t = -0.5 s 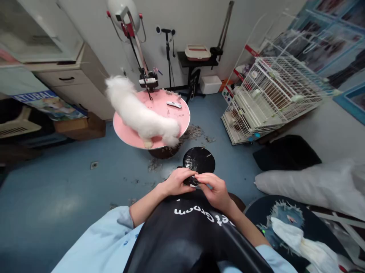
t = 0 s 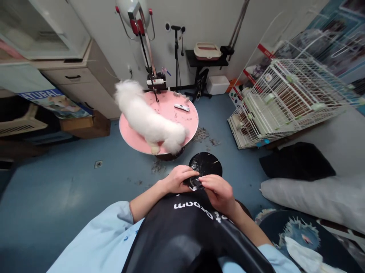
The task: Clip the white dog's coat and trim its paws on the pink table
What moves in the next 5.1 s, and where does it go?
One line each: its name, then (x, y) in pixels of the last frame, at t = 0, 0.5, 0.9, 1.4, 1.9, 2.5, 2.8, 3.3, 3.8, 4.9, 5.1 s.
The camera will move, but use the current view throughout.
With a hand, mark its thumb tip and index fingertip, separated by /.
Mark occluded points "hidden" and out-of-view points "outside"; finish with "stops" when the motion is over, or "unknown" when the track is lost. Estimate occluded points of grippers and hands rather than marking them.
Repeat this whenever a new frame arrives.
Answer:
black and white hair clipper: (190, 183) (198, 182) (201, 185) (193, 182) (174, 168) (150, 152) (143, 150) (137, 150) (134, 144) (167, 131) (158, 131)
metal clipper comb attachment: (196, 184) (204, 183) (207, 185) (199, 179) (176, 164) (144, 145) (135, 143) (129, 144) (136, 141) (154, 130) (150, 126)
left hand: (195, 187)/(199, 174) (200, 186)/(203, 174) (206, 190)/(206, 175) (200, 187)/(198, 174) (176, 168)/(179, 161) (150, 154)/(156, 146) (144, 152)/(149, 143) (138, 153)/(143, 143) (134, 150)/(140, 138) (150, 133)/(155, 125) (146, 131)/(153, 123)
right hand: (207, 186)/(201, 185) (213, 185)/(207, 186) (214, 192)/(208, 184) (203, 180)/(198, 177) (184, 167)/(177, 165) (151, 149)/(143, 145) (143, 147)/(135, 141) (133, 150)/(127, 141) (133, 147)/(135, 136) (166, 128)/(167, 131) (155, 128)/(159, 130)

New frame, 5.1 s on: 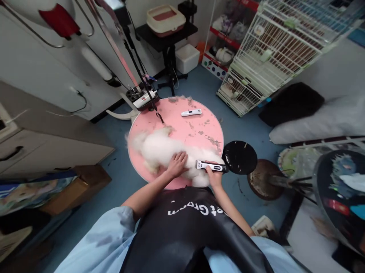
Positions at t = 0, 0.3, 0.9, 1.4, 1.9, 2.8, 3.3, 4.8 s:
black and white hair clipper: (211, 166) (197, 167) (197, 167) (199, 163) (208, 167) (196, 164) (190, 163) (178, 169)
metal clipper comb attachment: (197, 165) (183, 163) (187, 158) (187, 158) (197, 176) (185, 164) (178, 159) (167, 161)
left hand: (188, 168)/(187, 155) (179, 166)/(180, 152) (176, 163)/(176, 148) (176, 163)/(176, 148) (175, 163)/(176, 149) (175, 164)/(176, 149) (170, 163)/(171, 149) (164, 158)/(170, 153)
right hand: (207, 165)/(208, 163) (192, 166)/(193, 162) (190, 165)/(194, 160) (193, 160)/(195, 156) (211, 162)/(212, 161) unknown

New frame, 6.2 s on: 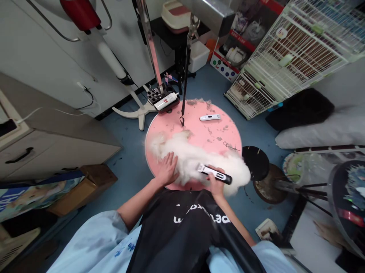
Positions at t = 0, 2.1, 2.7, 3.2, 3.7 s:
black and white hair clipper: (215, 174) (177, 164) (194, 160) (209, 154) (213, 154)
metal clipper comb attachment: (200, 168) (169, 159) (181, 156) (195, 152) (199, 155)
right hand: (208, 172)/(212, 168) (176, 167)/(179, 161) (194, 161)/(194, 159) (207, 150)/(209, 150) (212, 151)/(214, 151)

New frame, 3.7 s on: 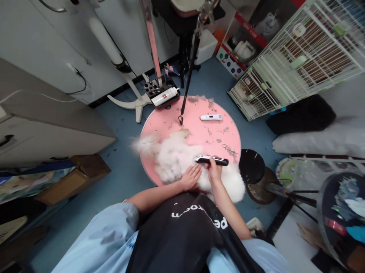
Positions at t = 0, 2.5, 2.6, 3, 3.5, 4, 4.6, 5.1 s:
black and white hair clipper: (212, 160) hidden (190, 179) (216, 191) (214, 185) (209, 192) (199, 194) (196, 204)
metal clipper comb attachment: (197, 159) hidden (173, 172) hidden hidden hidden hidden hidden
left hand: (200, 184)/(201, 170) (186, 178)/(192, 172) (179, 183)/(180, 177) (205, 176)/(205, 171) (204, 169)/(201, 165) (201, 169)/(202, 163) (201, 170)/(203, 163) unknown

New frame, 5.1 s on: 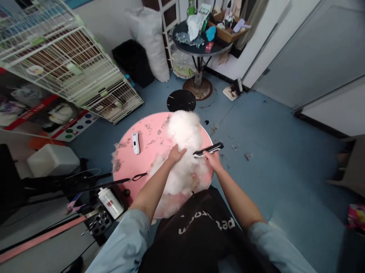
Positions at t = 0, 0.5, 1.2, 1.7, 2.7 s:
black and white hair clipper: (209, 150) (214, 147) (194, 161) (191, 161) (191, 156)
right hand: (203, 152)/(202, 151) (213, 144)/(210, 148) (189, 163)/(191, 162) (186, 164)/(187, 162) (185, 160)/(188, 159)

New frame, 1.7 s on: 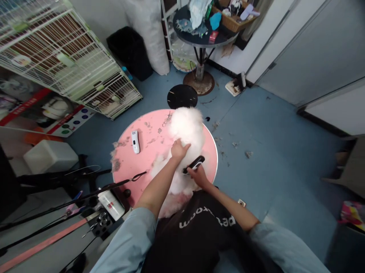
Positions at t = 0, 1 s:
left hand: (189, 144)/(180, 139) (181, 159)/(177, 151)

